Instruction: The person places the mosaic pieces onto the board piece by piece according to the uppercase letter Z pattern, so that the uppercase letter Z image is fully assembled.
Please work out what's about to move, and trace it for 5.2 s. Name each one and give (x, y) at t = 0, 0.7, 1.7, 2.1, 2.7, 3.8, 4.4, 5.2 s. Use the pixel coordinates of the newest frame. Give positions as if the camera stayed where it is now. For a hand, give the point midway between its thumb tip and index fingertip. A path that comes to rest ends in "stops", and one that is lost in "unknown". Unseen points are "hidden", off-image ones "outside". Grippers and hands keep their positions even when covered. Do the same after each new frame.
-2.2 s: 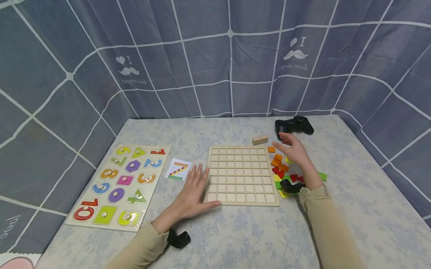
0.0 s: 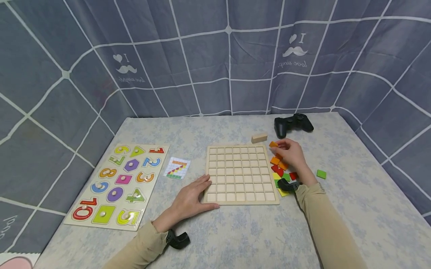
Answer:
orange square tile: (273, 144) (229, 151) (221, 157) stops
orange square tile: (275, 161) (275, 161) (275, 161) (275, 161) (275, 161) (275, 160) (277, 160) (230, 155)
right hand: (273, 147) (230, 149) (241, 143) (268, 144) (274, 153) (272, 158) (274, 160) (228, 154)

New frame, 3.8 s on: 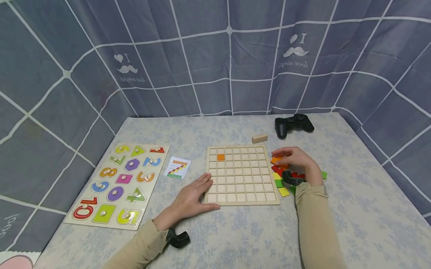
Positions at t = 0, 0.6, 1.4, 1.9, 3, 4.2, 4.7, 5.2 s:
orange square tile: (275, 160) (278, 161) (230, 155) stops
orange square tile: (280, 156) (280, 156) (280, 156) (280, 156) (280, 156) (281, 156) (281, 155) (262, 148)
right hand: (272, 158) (274, 161) (229, 154) (231, 151) (279, 148) (280, 154) (279, 154) (262, 147)

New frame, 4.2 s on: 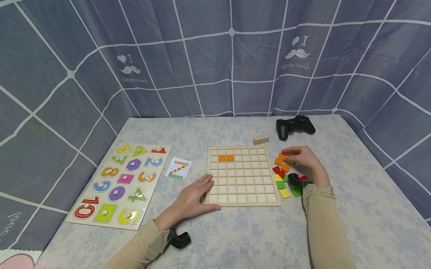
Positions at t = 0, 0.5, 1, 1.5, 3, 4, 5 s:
orange square tile: (282, 157) (283, 156) (263, 149) (239, 157) stops
orange square tile: (279, 162) (279, 162) (279, 162) (279, 162) (279, 162) (278, 160) (247, 157)
right hand: (281, 155) (280, 155) (263, 148) (238, 154) (275, 156) (275, 160) (245, 153)

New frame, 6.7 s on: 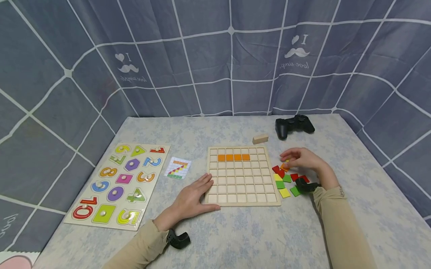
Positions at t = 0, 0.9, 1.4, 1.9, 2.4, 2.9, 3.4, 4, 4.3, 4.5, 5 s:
orange square tile: (285, 167) (284, 166) (287, 165) (270, 158) (254, 156) stops
right hand: (280, 161) (281, 165) (284, 168) (270, 157) (254, 154) (257, 153) (275, 154) (287, 158) stops

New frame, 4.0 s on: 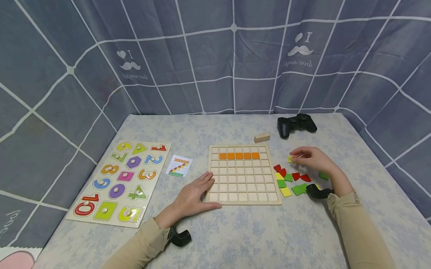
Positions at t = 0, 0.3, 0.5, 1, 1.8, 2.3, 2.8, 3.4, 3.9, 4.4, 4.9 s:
yellow square tile: (292, 159) (291, 159) (292, 159) (292, 159) (273, 158) (256, 162) stops
right hand: (289, 157) (290, 158) (290, 158) (292, 158) (273, 158) (256, 161) (267, 156) (279, 165) (279, 170) stops

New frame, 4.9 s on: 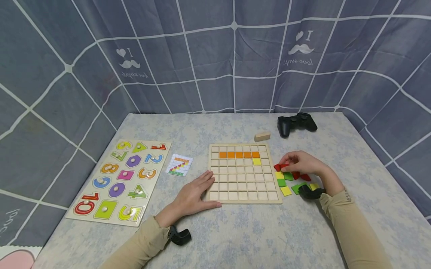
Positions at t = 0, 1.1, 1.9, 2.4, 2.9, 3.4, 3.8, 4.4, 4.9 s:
red quarter-circle tile: (284, 165) (248, 159) stops
yellow square tile: (279, 175) (279, 175) (279, 175) (279, 175) (279, 175) (279, 175) (279, 175) (281, 175) (267, 169)
right hand: (279, 168) (246, 158) (260, 153) (283, 157) (286, 163) (279, 170) (278, 173) (279, 174) (267, 169)

